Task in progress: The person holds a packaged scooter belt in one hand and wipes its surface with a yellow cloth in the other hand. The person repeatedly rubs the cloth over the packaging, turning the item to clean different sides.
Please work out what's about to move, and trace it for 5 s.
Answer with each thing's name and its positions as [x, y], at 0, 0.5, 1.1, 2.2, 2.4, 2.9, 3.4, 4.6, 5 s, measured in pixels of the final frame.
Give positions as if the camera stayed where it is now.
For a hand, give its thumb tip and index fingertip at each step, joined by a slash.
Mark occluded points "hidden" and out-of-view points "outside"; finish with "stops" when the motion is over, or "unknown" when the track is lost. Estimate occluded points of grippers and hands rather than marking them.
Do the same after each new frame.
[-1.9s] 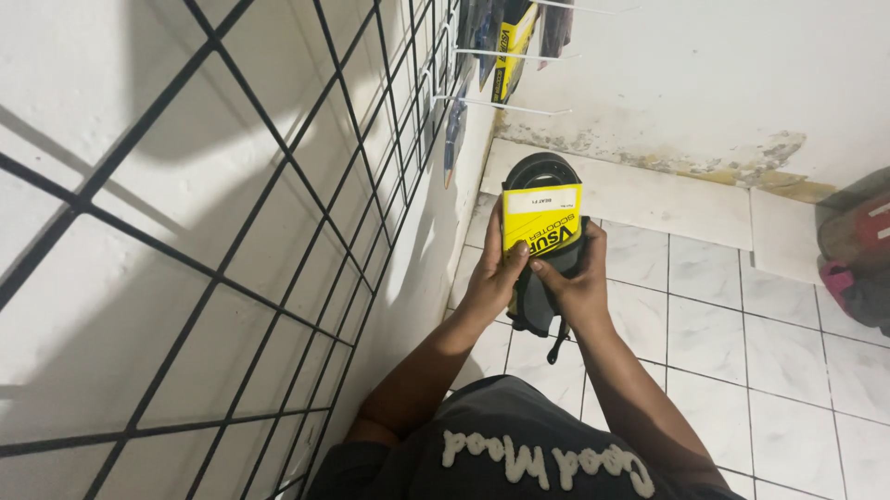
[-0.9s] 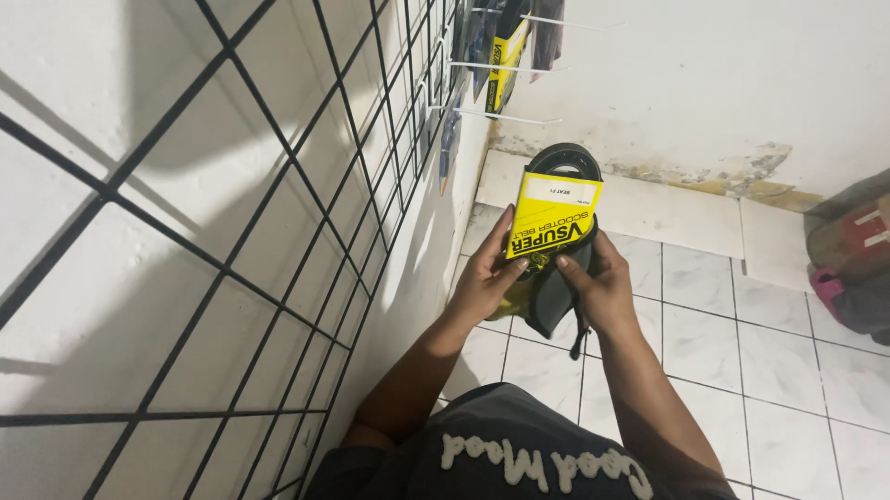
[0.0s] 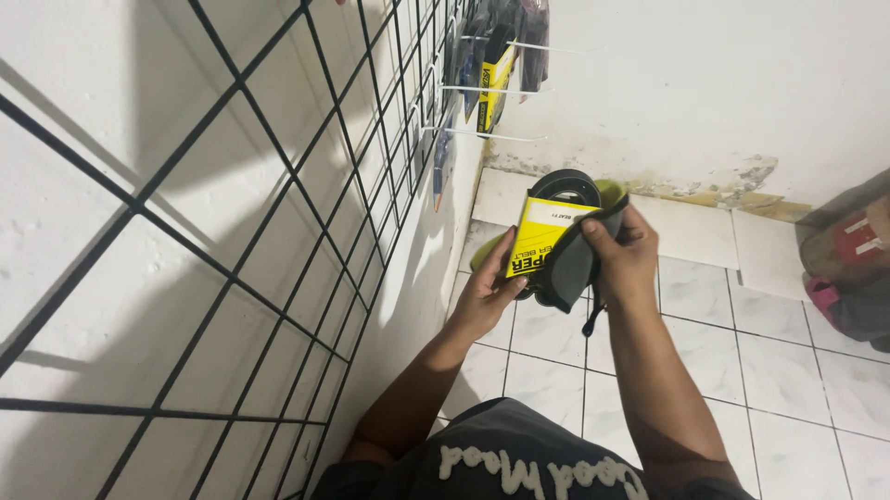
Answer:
scooter belt in yellow sleeve: [551, 237] [538, 226] [552, 240] [550, 240] [541, 230] [541, 222] [538, 222] [530, 210] [526, 209]
yellow and gray cloth: [574, 262] [537, 296] [570, 267] [569, 265] [548, 286] [534, 268] [539, 270] [519, 257] [541, 254]
left hand: [524, 281]/[511, 227] [517, 274]/[495, 221] [534, 288]/[518, 233] [536, 297]/[508, 233] [525, 286]/[494, 225] [529, 284]/[511, 232] [518, 291]/[505, 234] [516, 278]/[505, 238] [518, 280]/[502, 235]
right hand: [577, 223]/[593, 204] [523, 268]/[554, 224] [563, 226]/[603, 198] [614, 219]/[589, 220] [559, 258]/[578, 223] [518, 297]/[523, 264] [501, 304]/[511, 264] [502, 273]/[496, 235] [506, 279]/[502, 243]

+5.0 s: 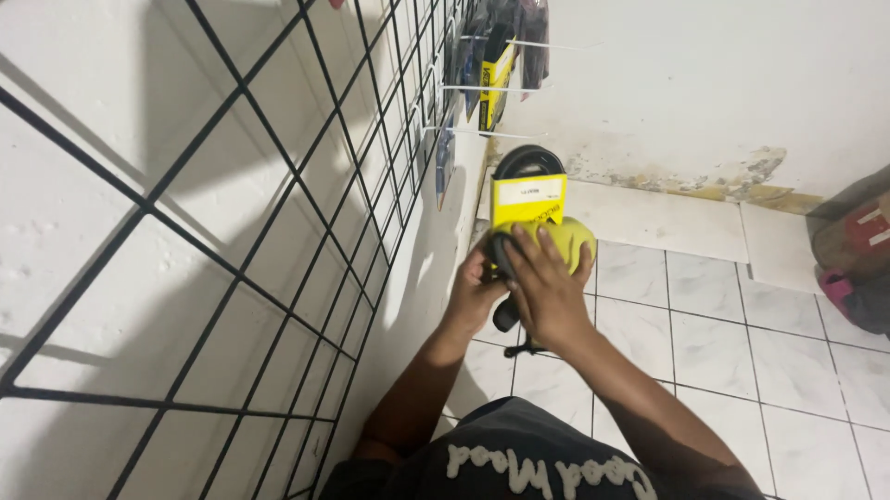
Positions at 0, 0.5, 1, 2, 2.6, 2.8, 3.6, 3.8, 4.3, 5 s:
scooter belt in yellow sleeve: [528, 210] [520, 223] [522, 224] [542, 233] [545, 244] [544, 245] [521, 223] [524, 231] [529, 255] [518, 249]
yellow and gray cloth: [544, 254] [552, 244] [549, 252] [563, 280] [605, 256] [604, 255] [543, 253] [533, 270] [564, 237] [557, 236]
left hand: [522, 281]/[505, 236] [527, 285]/[507, 233] [527, 283]/[507, 233] [530, 280]/[505, 223] [527, 286]/[517, 227] [522, 287]/[514, 228] [513, 262]/[487, 221] [510, 273]/[483, 231] [518, 286]/[499, 242] [504, 283]/[482, 245]
right hand: [509, 280]/[504, 244] [543, 233]/[545, 190] [540, 250]/[551, 202] [569, 258]/[588, 212] [589, 199]/[562, 179] [577, 206]/[556, 182] [567, 189]/[554, 185] [562, 226]/[569, 190] [532, 217]/[522, 202] [542, 202]/[529, 189]

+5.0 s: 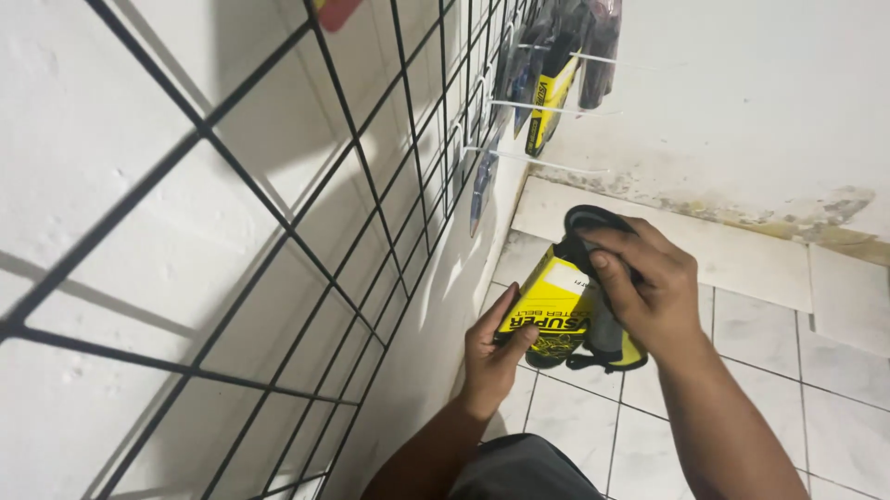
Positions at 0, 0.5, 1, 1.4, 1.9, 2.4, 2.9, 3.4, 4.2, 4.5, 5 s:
scooter belt in yellow sleeve: [555, 299] [557, 285] [564, 293] [560, 286] [554, 279] [536, 299] [540, 298] [547, 313] [531, 320] stops
yellow and gray cloth: [606, 299] [600, 289] [611, 284] [600, 276] [562, 332] [584, 297] [593, 312] [615, 318] [591, 326] [595, 327] [583, 322]
left hand: [534, 334]/[514, 287] [550, 323]/[523, 280] [548, 328]/[528, 279] [551, 320]/[528, 280] [546, 313]/[513, 271] [549, 335]/[511, 284] [557, 334]/[539, 311] [570, 343]/[550, 324] [558, 345]/[537, 330] [554, 348]/[538, 333] [561, 349]/[547, 333]
right hand: [593, 256]/[579, 238] [603, 273]/[631, 225] [590, 254]/[590, 236] [617, 241]/[609, 223] [567, 337]/[595, 298] [571, 263]/[593, 239] [582, 276]/[597, 263] [593, 299]/[609, 256] [557, 300]/[581, 278] [568, 298]/[585, 273] [592, 296]/[597, 265]

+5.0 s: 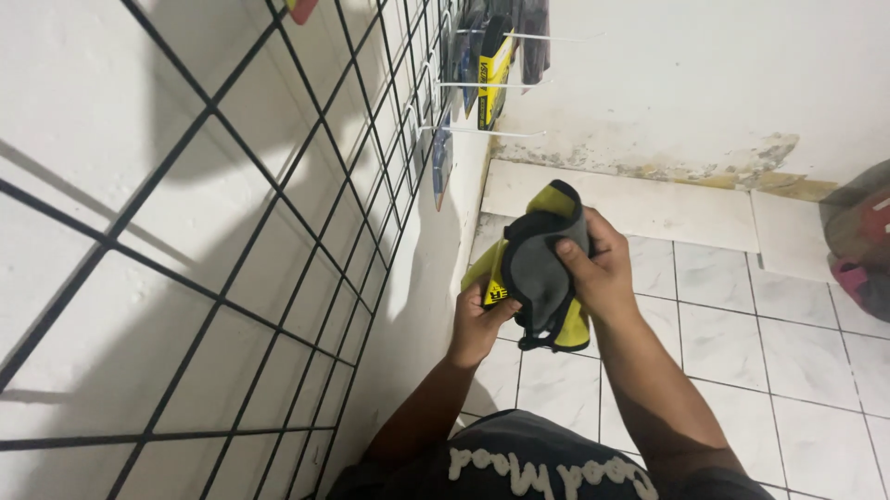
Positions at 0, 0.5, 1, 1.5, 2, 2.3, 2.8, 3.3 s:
scooter belt in yellow sleeve: [501, 274] [500, 274] [511, 254] [537, 261] [526, 251] [528, 259] [541, 245] [503, 255]
yellow and gray cloth: [545, 265] [538, 266] [526, 305] [567, 281] [530, 309] [529, 313] [538, 305] [529, 305]
left hand: [532, 296]/[518, 285] [522, 295]/[507, 289] [510, 287]/[505, 280] [505, 289]/[521, 287] [498, 281]/[516, 280] [501, 287]/[514, 294] [525, 291]/[508, 246] [483, 288]/[515, 259]
right hand: [550, 241]/[551, 215] [551, 235]/[540, 234] [532, 286]/[530, 257] [589, 241]/[564, 262] [532, 282]/[536, 251] [537, 272]/[532, 271] [537, 272]/[548, 255] [537, 293]/[525, 266]

